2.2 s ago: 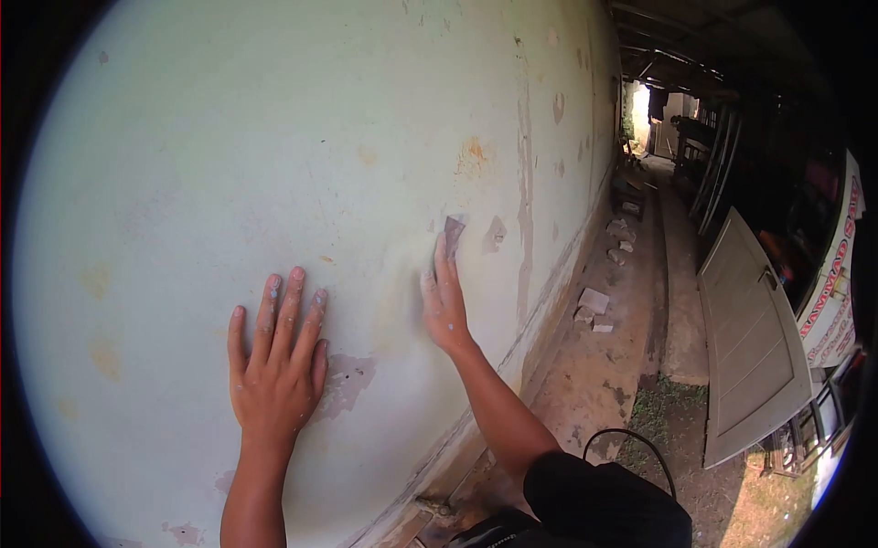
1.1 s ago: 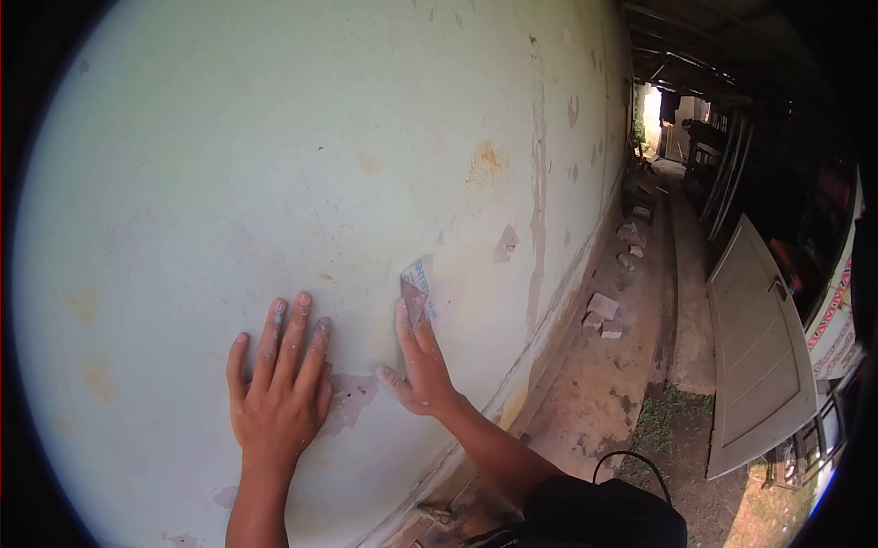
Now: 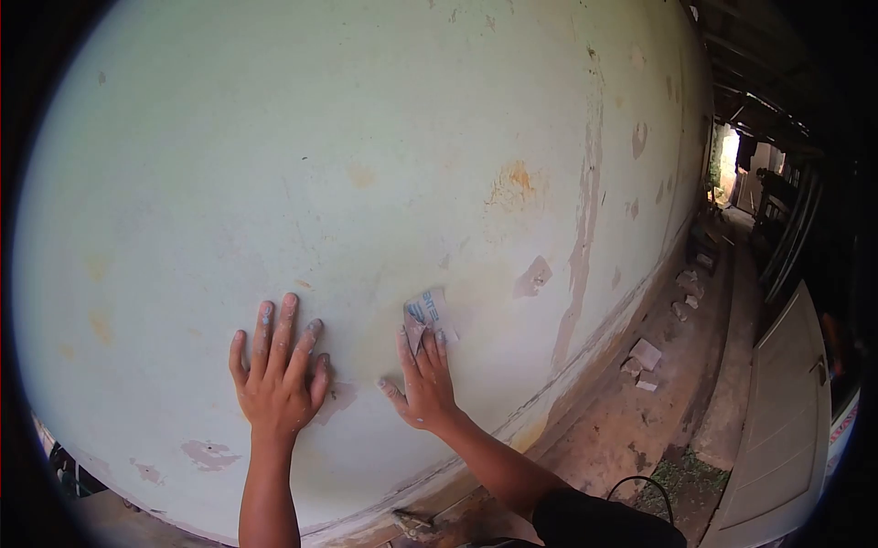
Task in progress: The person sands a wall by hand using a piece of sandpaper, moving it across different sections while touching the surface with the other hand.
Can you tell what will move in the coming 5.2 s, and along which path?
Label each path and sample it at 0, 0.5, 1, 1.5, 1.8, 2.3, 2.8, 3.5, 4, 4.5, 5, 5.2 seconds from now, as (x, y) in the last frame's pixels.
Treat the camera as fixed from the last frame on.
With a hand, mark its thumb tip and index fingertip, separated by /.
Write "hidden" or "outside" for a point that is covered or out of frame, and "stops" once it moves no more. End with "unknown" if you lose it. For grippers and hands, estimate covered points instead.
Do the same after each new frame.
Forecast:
sandpaper sheet with blue print: (428, 316) (440, 291) (400, 298) (388, 282) (468, 201) (458, 193) (476, 174) (444, 215) (394, 279) (387, 269) (379, 291) (451, 273)
left hand: (311, 355)/(311, 329) (309, 357)/(306, 326) (311, 359)/(309, 327) (304, 366)/(302, 344) (256, 385)/(245, 346) (242, 394)/(232, 359) (244, 393)/(235, 362) (245, 394)/(237, 367) (245, 392)/(241, 371) (248, 393)/(241, 373) (252, 393)/(244, 376) (261, 394)/(253, 375)
right hand: (381, 380)/(401, 330) (394, 350)/(412, 300) (361, 357)/(358, 313) (351, 343)/(350, 296) (409, 241)/(445, 193) (407, 231)/(446, 182) (418, 218)/(441, 167) (400, 263)/(426, 211) (360, 312)/(423, 266) (359, 305)/(372, 266) (358, 329)/(361, 282) (429, 296)/(441, 254)

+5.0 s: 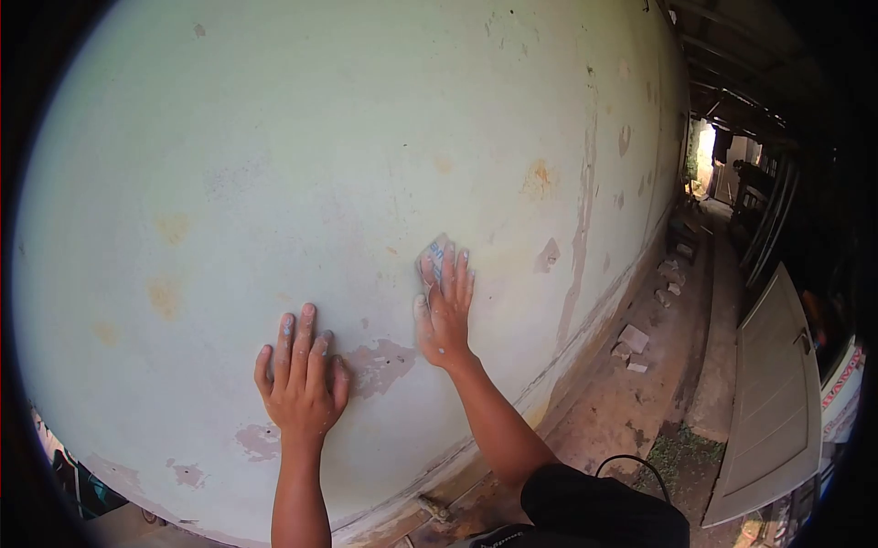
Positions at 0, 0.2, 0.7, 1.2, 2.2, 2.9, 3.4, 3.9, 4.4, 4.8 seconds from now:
sandpaper sheet with blue print: (439, 263) (493, 248) (506, 253) (498, 254) (505, 241) (440, 317) (438, 320) (438, 332) (431, 320) (468, 257)
left hand: (328, 361)/(323, 343) (339, 360)/(331, 342) (350, 365)/(346, 342) (351, 368)/(347, 348) (348, 368)/(346, 356) (351, 369)/(351, 357) (354, 371)/(355, 359) (356, 373)/(358, 361) (357, 373)/(359, 364) (365, 380)/(370, 359)
right hand: (420, 298)/(423, 256) (476, 268)/(485, 233) (490, 270)/(502, 239) (478, 284)/(480, 250) (490, 268)/(494, 238) (447, 338)/(448, 306) (445, 342)/(444, 310) (439, 361)/(422, 337) (442, 342)/(429, 315) (453, 289)/(457, 256)

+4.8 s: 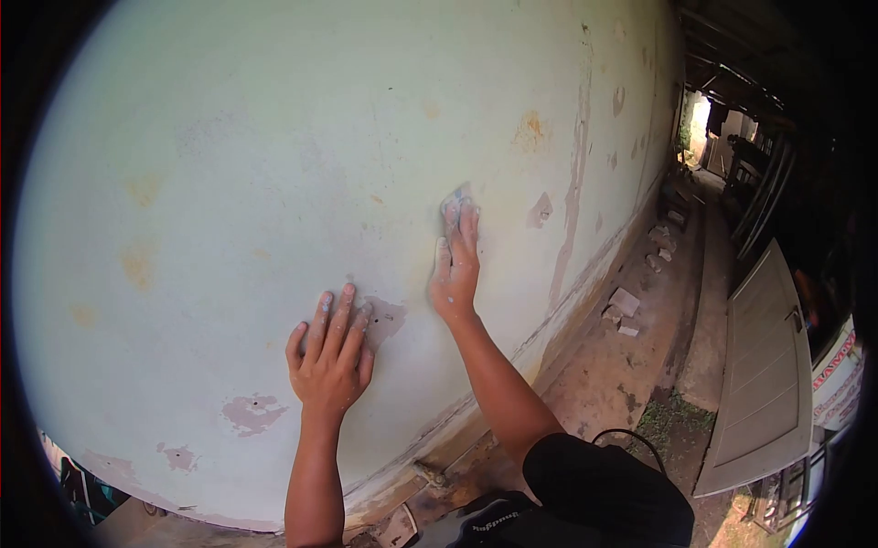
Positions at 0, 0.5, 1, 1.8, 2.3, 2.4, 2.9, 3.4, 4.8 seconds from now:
sandpaper sheet with blue print: (458, 208) (467, 194) (448, 127) (460, 188) (454, 184) (502, 124) (468, 130) (537, 100) (470, 178)
left hand: (353, 341)/(357, 319) (371, 353)/(378, 320) (320, 343)/(315, 294) (337, 254)/(325, 200) (338, 231)/(333, 174) (339, 235)/(334, 178) (341, 235)/(337, 180) (345, 244)/(341, 186) (360, 202)/(357, 144)
right hand: (443, 242)/(447, 207) (450, 223)/(457, 188) (437, 173)/(439, 126) (478, 208)/(448, 197) (462, 207)/(439, 188) (510, 153)/(498, 120) (455, 174)/(456, 124) (516, 116)/(528, 85) (478, 202)/(456, 173)

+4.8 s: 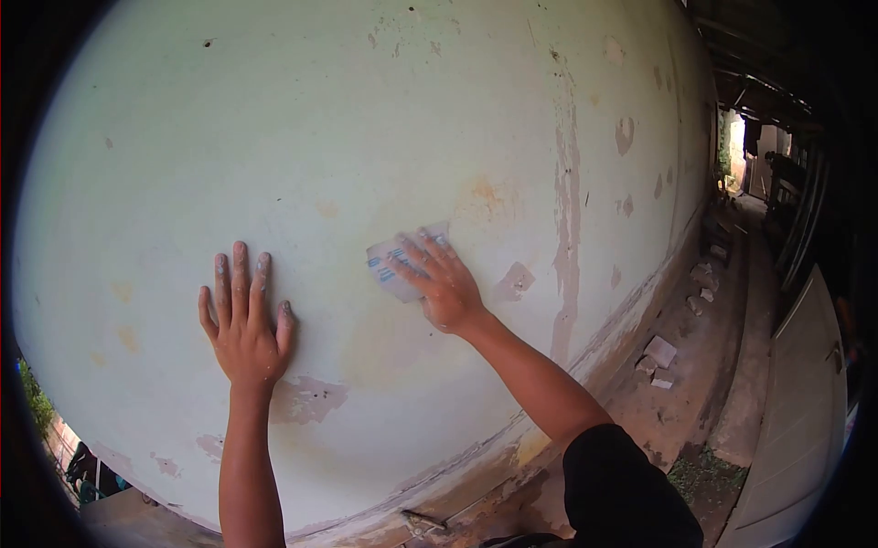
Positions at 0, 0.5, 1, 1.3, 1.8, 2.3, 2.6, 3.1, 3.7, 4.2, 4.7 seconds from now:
sandpaper sheet with blue print: (407, 260) (396, 272) (390, 267) (520, 176) (511, 208) (475, 242) (460, 178) (522, 157) (509, 164) (543, 157) (549, 174)
left hand: (271, 303)/(261, 254) (270, 273)/(255, 219) (270, 259)/(257, 204) (269, 260)/(258, 206) (278, 269)/(266, 214) (282, 275)/(271, 219) (299, 270)/(291, 212) (442, 310)/(459, 274) (333, 260)/(322, 209) stops
right hand: (423, 283)/(385, 259) (413, 297)/(374, 272) (401, 295)/(366, 263) (512, 194)/(516, 165) (508, 230)/(512, 200) (477, 268)/(466, 231) (456, 214)/(451, 173) (515, 182)/(520, 153) (501, 191)/(504, 161) (535, 177)/(540, 150) (541, 191)/(547, 168)

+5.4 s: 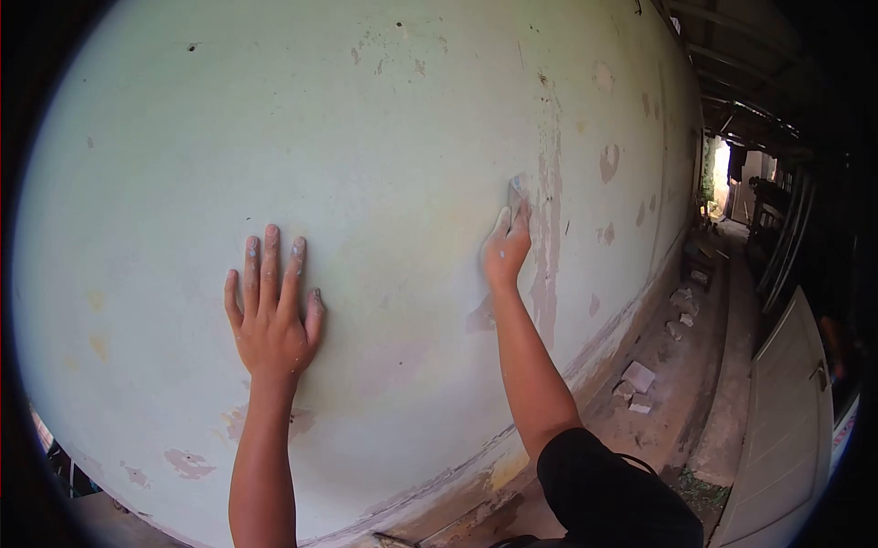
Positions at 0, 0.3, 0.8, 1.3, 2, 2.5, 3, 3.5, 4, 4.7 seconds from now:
sandpaper sheet with blue print: (519, 197) (434, 296) (433, 265) (485, 199) (427, 250) (455, 212) (484, 204) (506, 176) (509, 174) (497, 169)
right hand: (507, 211)/(519, 194) (437, 323)/(423, 287) (419, 299)/(417, 259) (476, 222)/(483, 199) (413, 282)/(408, 249) (433, 242)/(439, 209) (471, 227)/(476, 199) (500, 202)/(502, 172) (495, 209)/(492, 176) (491, 193)/(492, 167)

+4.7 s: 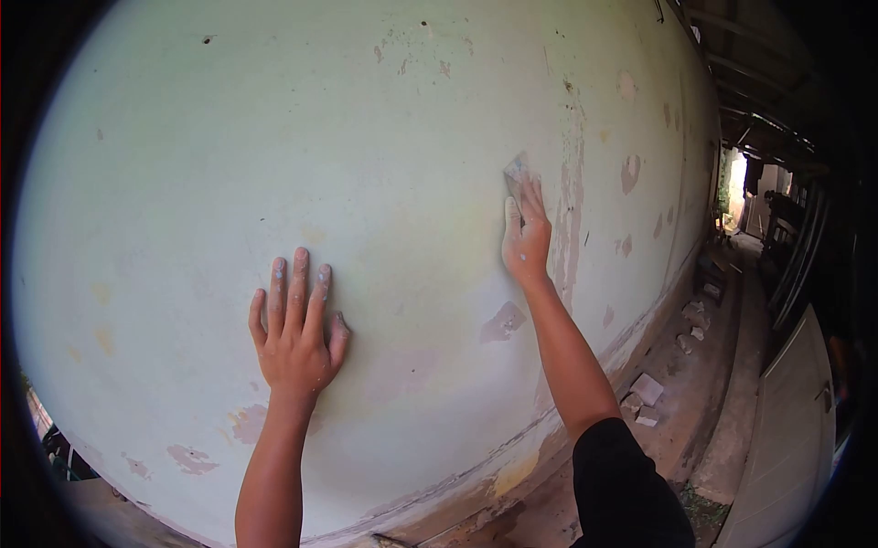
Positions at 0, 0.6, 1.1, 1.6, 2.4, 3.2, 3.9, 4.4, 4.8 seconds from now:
sandpaper sheet with blue print: (520, 177) (514, 179) (535, 174) (525, 208) (505, 172) (421, 329) (449, 314) (452, 323) (525, 268)
left hand: (323, 317)/(321, 269) (322, 319)/(321, 269) (322, 320)/(322, 271) (323, 320)/(323, 273) (326, 318)/(325, 276) (323, 320)/(325, 282) (326, 319)/(325, 285) (336, 322)/(332, 286) (346, 324)/(341, 289)
right hand: (513, 202)/(515, 175) (504, 206)/(507, 176) (520, 200)/(522, 173) (518, 236)/(519, 207) (492, 194)/(499, 168) (423, 349)/(410, 320) (454, 340)/(435, 312) (461, 343)/(447, 317) (514, 295)/(517, 270)

